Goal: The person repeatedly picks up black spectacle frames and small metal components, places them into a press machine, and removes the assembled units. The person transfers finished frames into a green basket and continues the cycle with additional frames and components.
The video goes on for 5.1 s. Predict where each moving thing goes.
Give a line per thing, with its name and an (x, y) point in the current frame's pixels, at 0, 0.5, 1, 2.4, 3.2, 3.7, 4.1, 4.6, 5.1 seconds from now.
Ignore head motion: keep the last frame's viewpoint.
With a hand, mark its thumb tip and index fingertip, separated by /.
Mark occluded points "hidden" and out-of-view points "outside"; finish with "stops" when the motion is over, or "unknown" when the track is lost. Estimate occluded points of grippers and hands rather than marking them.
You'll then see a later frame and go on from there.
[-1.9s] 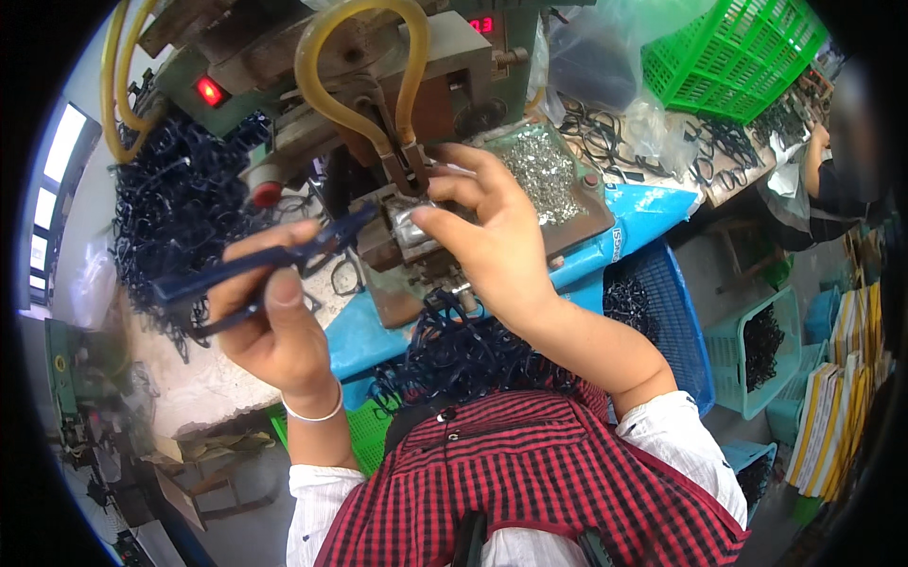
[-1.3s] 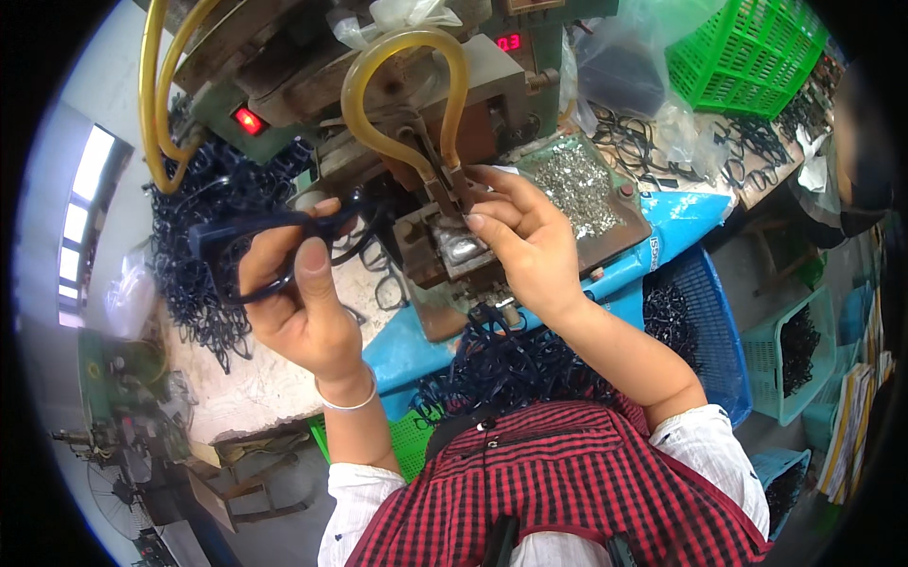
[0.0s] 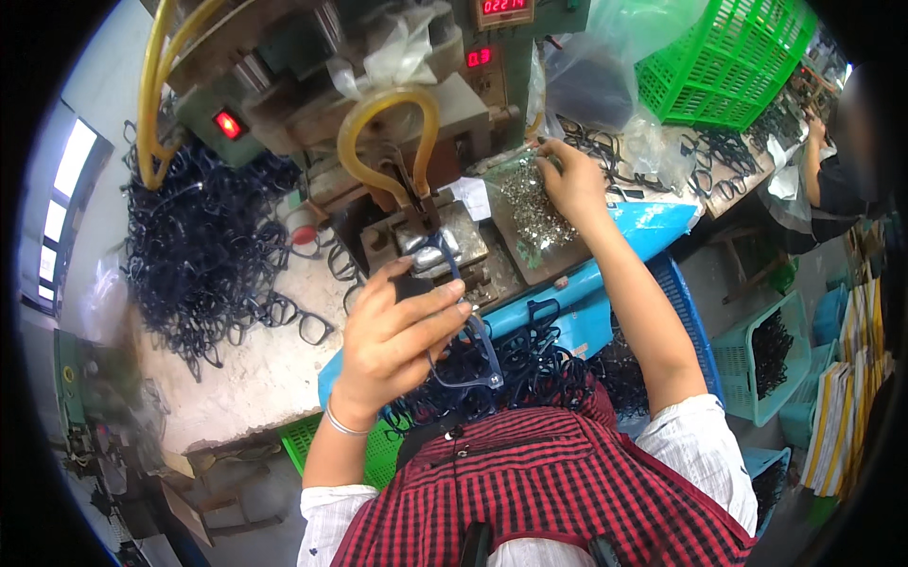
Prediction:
dark blue spectacle frame: (295, 316) (295, 316) (254, 319) (454, 309) (453, 311) (453, 311) (453, 311) hidden hidden
dark blue spectacle frame: hidden hidden hidden hidden hidden (289, 297) (315, 297) (230, 253) (449, 306)
small black block: (411, 288) hidden hidden (412, 291) hidden hidden hidden hidden (470, 352)
left hand: (453, 332)/(464, 309) (254, 326)/(247, 297) (253, 320)/(246, 313) (454, 335)/(471, 319) (226, 384)/(206, 369) (290, 309)/(286, 293) (289, 282)/(304, 282) (230, 242)/(250, 220) (450, 285)/(471, 309)
right hand: (539, 169)/(543, 163) (540, 188)/(541, 178) (594, 238)/(591, 229) (522, 211)/(522, 190) (553, 193)/(554, 183) (583, 229)/(581, 218) (463, 213)/(462, 182) (439, 242)/(452, 170) (550, 202)/(556, 195)

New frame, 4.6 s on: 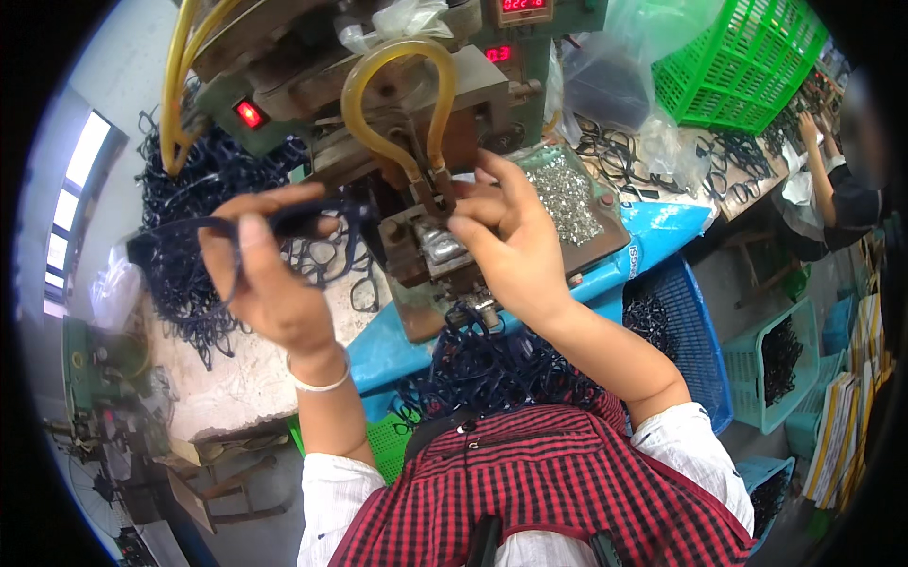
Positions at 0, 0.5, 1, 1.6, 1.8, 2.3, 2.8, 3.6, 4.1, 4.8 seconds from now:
dark blue spectacle frame: (248, 238) (467, 298) (471, 303) (471, 303) (471, 303) (471, 303) hidden hidden hidden hidden
dark blue spectacle frame: hidden hidden hidden (285, 292) (311, 308) (288, 278) (471, 299) (471, 301) (471, 301) hidden
dark blue spectacle frame: hidden hidden hidden hidden hidden hidden hidden hidden (301, 293) (276, 251)
small black block: hidden (485, 344) hidden hidden hidden hidden (422, 282) hidden hidden hidden
left hand: (249, 228)/(269, 206) (468, 277)/(488, 301) (392, 354)/(389, 335) (300, 315)/(293, 306) (324, 320)/(309, 309) (277, 290)/(274, 278) (467, 325)/(474, 309) (259, 279)/(256, 267) (311, 291)/(304, 294) (272, 266)/(267, 243)
right hand: (458, 234)/(472, 163) (568, 198)/(573, 191) (572, 199)/(571, 189) (612, 231)/(613, 219) (571, 230)/(569, 218) (463, 219)/(475, 172) (542, 210)/(540, 188) (558, 193)/(556, 182) (604, 246)/(604, 236) (458, 224)/(466, 172)

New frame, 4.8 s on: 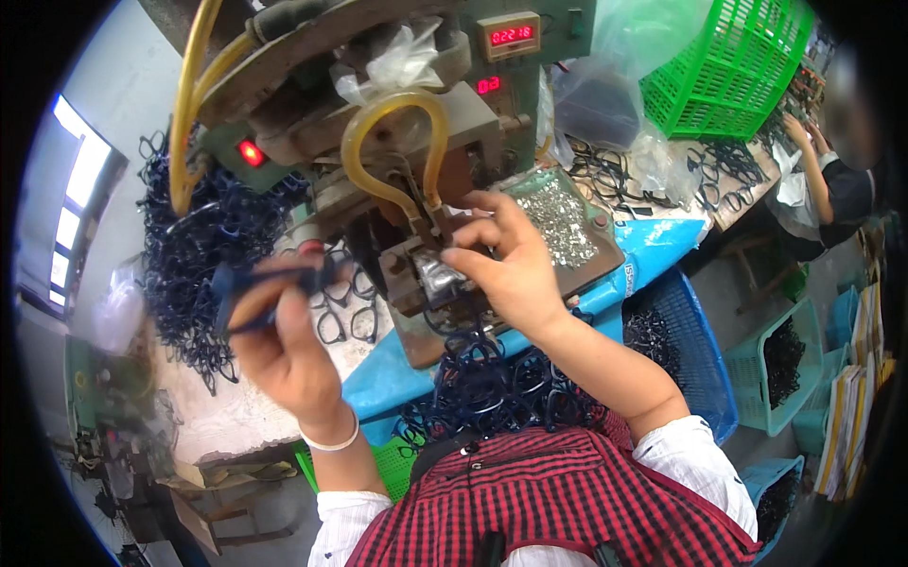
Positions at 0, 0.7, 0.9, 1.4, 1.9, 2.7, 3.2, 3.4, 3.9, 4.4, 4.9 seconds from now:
dark blue spectacle frame: (281, 283) (469, 323) (474, 325) (469, 326) (469, 326) hidden hidden hidden hidden hidden hidden
dark blue spectacle frame: hidden hidden hidden (300, 291) (296, 310) (346, 318) (470, 322) (468, 324) (468, 324) (468, 324) hidden
dark blue spectacle frame: hidden hidden hidden hidden hidden hidden hidden hidden (308, 264) (302, 284) (275, 250)
small black block: hidden (421, 309) (421, 324) hidden hidden hidden (426, 302) (363, 381) hidden hidden hidden
left hand: (278, 298)/(272, 276) (458, 355)/(472, 336) (459, 362)/(467, 342) (306, 302)/(313, 281) (309, 335)/(306, 317) (368, 323)/(365, 305) (472, 344)/(479, 323) (399, 389)/(402, 376) (314, 263)/(301, 273) (295, 288)/(299, 285) (265, 284)/(262, 252)
right hand: (454, 253)/(460, 201) (544, 231)/(547, 215) (545, 215)/(548, 205) (534, 221)/(532, 212) (527, 249)/(527, 227) (481, 276)/(476, 215) (531, 229)/(531, 220) (562, 217)/(560, 207) (553, 216)/(550, 207) (482, 242)/(482, 213) (447, 259)/(466, 193)

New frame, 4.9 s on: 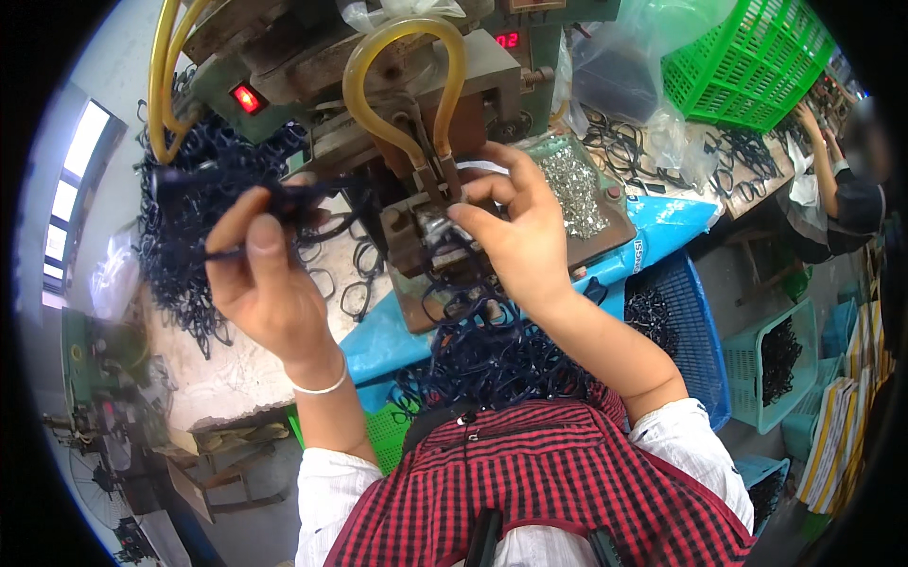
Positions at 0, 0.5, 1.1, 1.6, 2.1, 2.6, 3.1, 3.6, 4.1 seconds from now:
dark blue spectacle frame: (267, 206) (472, 291) (475, 291) (475, 291) (475, 291) hidden hidden hidden hidden
dark blue spectacle frame: hidden hidden hidden (293, 228) (324, 296) (273, 277) (267, 275) (264, 337) (261, 243)
left hand: (255, 242)/(253, 208) (467, 316)/(481, 304) (226, 271)/(191, 248) (280, 226)/(270, 217) (303, 279)/(317, 280) (232, 248)/(274, 229) (239, 210)/(272, 192) (226, 318)/(265, 267) (250, 203)/(260, 199)
right hand: (452, 220)/(477, 153) (562, 207)/(565, 193) (568, 181)/(568, 172) (627, 235)/(630, 226) (468, 209)/(480, 167) (445, 218)/(463, 161) (569, 189)/(569, 178) (479, 208)/(479, 186) (453, 215)/(473, 161)

